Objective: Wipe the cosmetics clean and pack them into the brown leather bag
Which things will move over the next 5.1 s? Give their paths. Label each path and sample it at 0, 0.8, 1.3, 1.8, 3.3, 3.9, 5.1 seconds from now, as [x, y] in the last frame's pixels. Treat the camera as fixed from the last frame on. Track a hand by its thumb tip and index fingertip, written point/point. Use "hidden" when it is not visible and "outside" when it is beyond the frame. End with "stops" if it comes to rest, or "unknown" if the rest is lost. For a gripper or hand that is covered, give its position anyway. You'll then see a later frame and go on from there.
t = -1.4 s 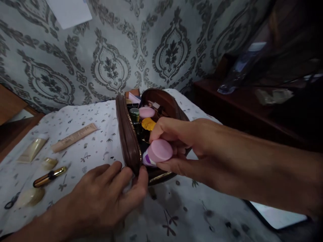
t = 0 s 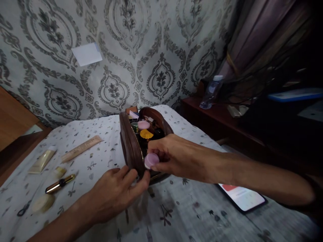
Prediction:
pink and purple cosmetic tube: [151, 161] [154, 117] [144, 116] [144, 115] [150, 119] stops
dark bottle with gold cap: [60, 184] [60, 184] [60, 184] [60, 184] hidden [89, 198] [93, 182]
white wipe: hidden hidden hidden hidden hidden [73, 207] [81, 213]
left hand: [130, 183]/[147, 173] [126, 180]/[147, 171] [122, 183]/[146, 171] [123, 183]/[146, 170] [63, 184]/[72, 179] [74, 186]/[74, 199] [88, 192]/[93, 186]
right hand: [156, 163]/[158, 166] [165, 104]/[168, 108] [149, 118]/[149, 117] [151, 122]/[150, 121] [68, 209]/[74, 213] [77, 217]/[84, 210] [86, 203]/[88, 197]

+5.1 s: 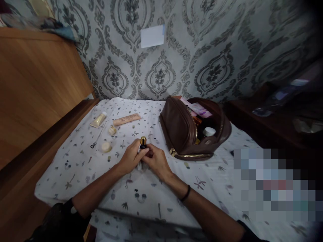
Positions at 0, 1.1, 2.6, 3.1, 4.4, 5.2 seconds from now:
dark bottle with gold cap: [143, 145] [142, 151] [227, 129] [252, 132] [286, 147] [245, 167]
white wipe: [140, 159] [136, 160] [182, 168] [208, 171] [210, 170] [210, 177]
left hand: [147, 147]/[147, 146] [146, 148]/[143, 148] [193, 149]/[186, 138] [205, 172]/[212, 151] [225, 176]/[218, 154] [233, 181]/[227, 178]
right hand: [141, 155]/[141, 152] [146, 145]/[145, 138] [236, 132]/[235, 130] [258, 134]/[254, 129] [284, 150]/[284, 141] [255, 183]/[231, 165]

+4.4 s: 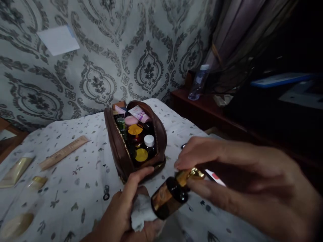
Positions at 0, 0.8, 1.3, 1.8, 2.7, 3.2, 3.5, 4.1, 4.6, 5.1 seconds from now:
dark bottle with gold cap: [176, 190] [160, 210] [177, 149] [144, 125] [134, 154] hidden hidden hidden hidden hidden
white wipe: [142, 212] [140, 233] [134, 202] [125, 195] [124, 201] hidden hidden hidden hidden [131, 202]
left hand: [159, 216]/[154, 172] [162, 232]/[165, 212] [123, 195]/[136, 161] [103, 190]/[130, 163] [117, 185]/[132, 162] [118, 189]/[131, 165] [121, 189]/[134, 166] [119, 186]/[134, 167] stops
right hand: [188, 174]/[179, 166] [180, 234]/[146, 219] [174, 158]/[168, 128] [143, 126]/[136, 120] [137, 157]/[127, 157] [136, 158]/[126, 162] [136, 156]/[125, 156] [136, 153]/[123, 153] [133, 147]/[119, 148] [137, 144]/[120, 144]

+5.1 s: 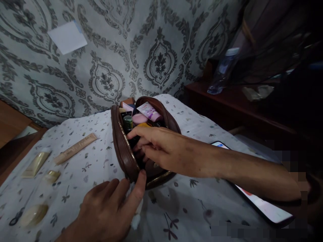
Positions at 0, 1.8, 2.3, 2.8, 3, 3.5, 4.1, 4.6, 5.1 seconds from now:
dark bottle with gold cap: hidden [145, 205] [148, 169] [149, 146] [145, 151] [145, 155] [144, 159] hidden hidden
white wipe: [136, 216] [110, 238] [124, 227] [133, 219] [133, 223] [135, 222] [134, 227] outside outside
left hand: [123, 192]/[143, 173] [128, 223]/[138, 189] unknown
right hand: [144, 147]/[126, 146] [164, 217]/[153, 195] unknown

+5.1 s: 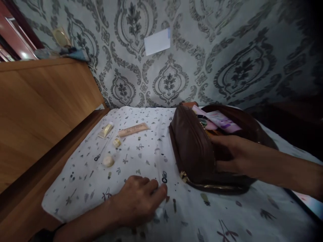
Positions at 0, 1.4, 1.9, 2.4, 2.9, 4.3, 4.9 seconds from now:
white wipe: [159, 213] [150, 178] [141, 181] [146, 175] [141, 169] [142, 169] [144, 174]
round jar with cream-yellow lid: [108, 161] [151, 166] [151, 170] [154, 163] [159, 163] [155, 166] [155, 170]
left hand: [164, 194]/[166, 188] [148, 169]/[157, 162] [145, 157]/[153, 157] [150, 168]/[156, 171] [141, 156]/[143, 172] [146, 164]/[145, 167] [152, 174]/[153, 167]
right hand: [200, 158]/[197, 153] [154, 171]/[152, 171] [145, 183]/[146, 170] [149, 175]/[153, 163] [151, 174]/[159, 162] [151, 174]/[155, 161] [149, 178]/[151, 166]

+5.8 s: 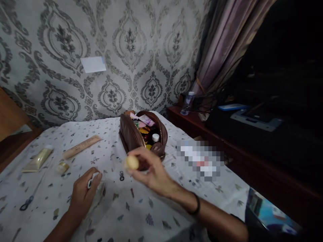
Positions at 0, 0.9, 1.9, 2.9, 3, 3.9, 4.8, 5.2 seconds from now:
white wipe: [92, 180] [107, 184] [84, 177] [98, 176] [99, 178] [97, 173] [99, 171] [94, 177]
round jar with cream-yellow lid: [132, 163] [149, 142] stops
small jar with gold lid: [62, 167] [62, 167] [62, 167] [103, 167] [103, 170] [102, 169] [107, 166] [106, 171]
left hand: [100, 172]/[98, 185] [113, 182]/[111, 187] [81, 161]/[85, 170] [102, 163]/[103, 161] [103, 165]/[103, 167] [99, 167]/[107, 163] [106, 172]/[106, 157] [103, 173]/[106, 166]
right hand: [126, 169]/[127, 157] [148, 143]/[149, 141] [116, 196]/[122, 198] [103, 173]/[95, 172] [103, 175]/[98, 177] [102, 178]/[102, 170] [105, 167]/[106, 168] [105, 167]/[105, 169]

